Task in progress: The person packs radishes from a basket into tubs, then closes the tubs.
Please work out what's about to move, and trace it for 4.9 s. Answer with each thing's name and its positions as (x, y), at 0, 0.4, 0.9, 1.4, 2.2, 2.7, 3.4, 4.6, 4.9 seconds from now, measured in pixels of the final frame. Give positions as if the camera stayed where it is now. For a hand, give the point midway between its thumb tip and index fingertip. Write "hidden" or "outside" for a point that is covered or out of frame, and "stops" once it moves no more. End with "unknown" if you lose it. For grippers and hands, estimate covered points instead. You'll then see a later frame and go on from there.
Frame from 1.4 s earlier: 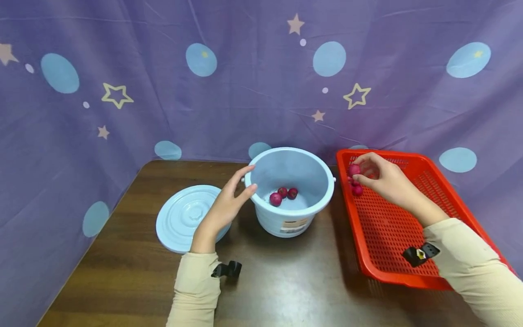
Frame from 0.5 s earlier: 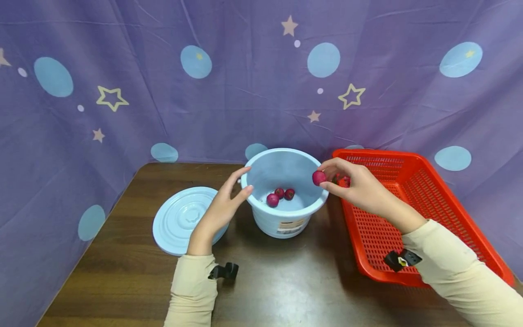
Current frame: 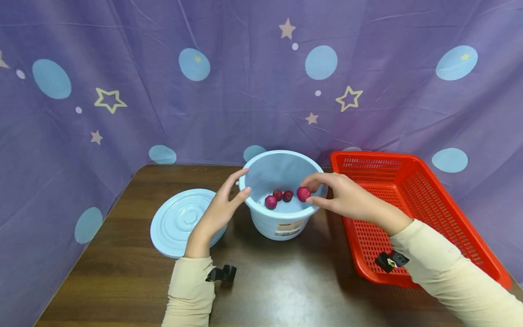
red radish: (303, 193) (284, 197) (260, 202) stops
red radish: (351, 191) (351, 191) (351, 191) (351, 191) (350, 191) (353, 192) (361, 179) (344, 171) (329, 173)
right hand: (298, 196) (300, 192) (321, 173) (338, 176) (344, 193) (345, 194) (353, 182) (334, 173) (321, 174)

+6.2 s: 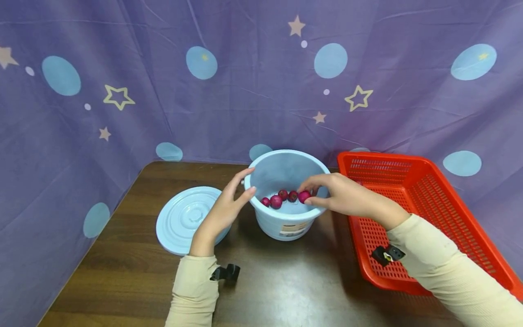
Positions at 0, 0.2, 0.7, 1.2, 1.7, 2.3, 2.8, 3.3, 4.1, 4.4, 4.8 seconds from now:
red radish: hidden hidden hidden (352, 188) (352, 188) (352, 188) (353, 187) (353, 187) (363, 178) (365, 175) (363, 171)
right hand: (295, 199) (296, 198) (316, 180) (339, 167) (348, 170) (348, 186) (344, 189) (344, 188) (356, 178) (359, 174) (357, 171)

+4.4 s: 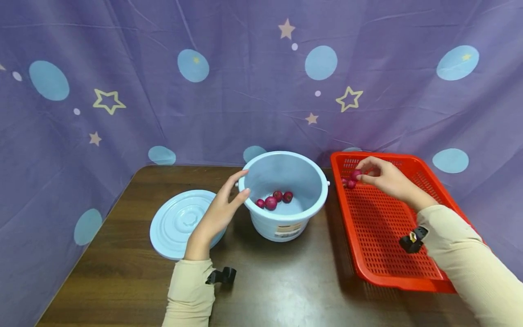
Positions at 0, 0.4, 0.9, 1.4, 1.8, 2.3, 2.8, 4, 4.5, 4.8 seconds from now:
red radish: (357, 174) (355, 170) (341, 172) (319, 175) (305, 182) (305, 181) (295, 203) stops
right hand: (351, 174) (350, 170) (336, 171) (316, 175) (303, 184) (301, 184) (309, 175) (347, 166) (347, 175) (347, 179)

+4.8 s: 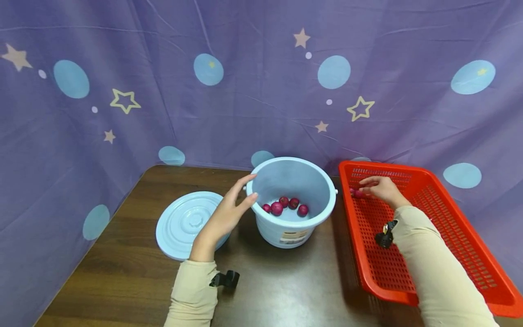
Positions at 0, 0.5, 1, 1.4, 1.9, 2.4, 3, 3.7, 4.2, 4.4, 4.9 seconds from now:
red radish: (359, 193) (358, 194) (362, 193) (364, 190) (363, 186) (347, 183) (319, 192) hidden hidden hidden hidden
right hand: (354, 188) (352, 192) (355, 193) (357, 191) (357, 187) (341, 183) (314, 193) (316, 189) (339, 176) (342, 178) (345, 185)

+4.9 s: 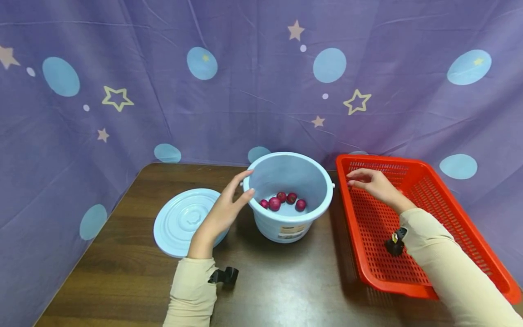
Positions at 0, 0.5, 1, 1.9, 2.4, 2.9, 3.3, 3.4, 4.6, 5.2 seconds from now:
red radish: (350, 185) (350, 185) (350, 185) (356, 182) (365, 177) (353, 183) (335, 187) (331, 190) (299, 213) (299, 213)
right hand: (342, 180) (341, 184) (339, 185) (348, 181) (358, 177) (347, 184) (330, 189) (325, 191) (313, 197) (282, 207)

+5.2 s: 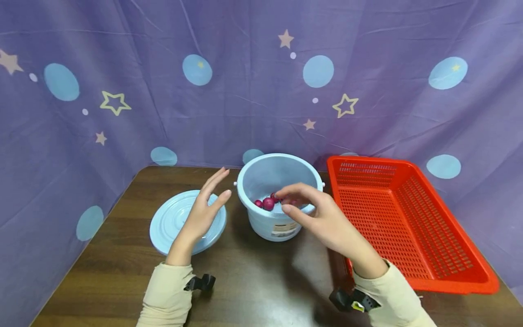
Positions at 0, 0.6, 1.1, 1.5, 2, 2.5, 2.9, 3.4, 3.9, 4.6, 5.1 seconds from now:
round light blue lid: (188, 223) (188, 223) (188, 223) (188, 223) (187, 225) (187, 225) (188, 225) (186, 222) (180, 218) (163, 213) (153, 205)
left hand: (223, 181) (180, 189) (150, 199) (151, 208) (152, 221) (151, 230) (148, 234) (150, 229) (142, 226) (120, 217) (103, 212)
right hand: (273, 204) (210, 221) (209, 220) (213, 221) (211, 220) (211, 225) (211, 226) (211, 224) (206, 219) (196, 210) (190, 202)

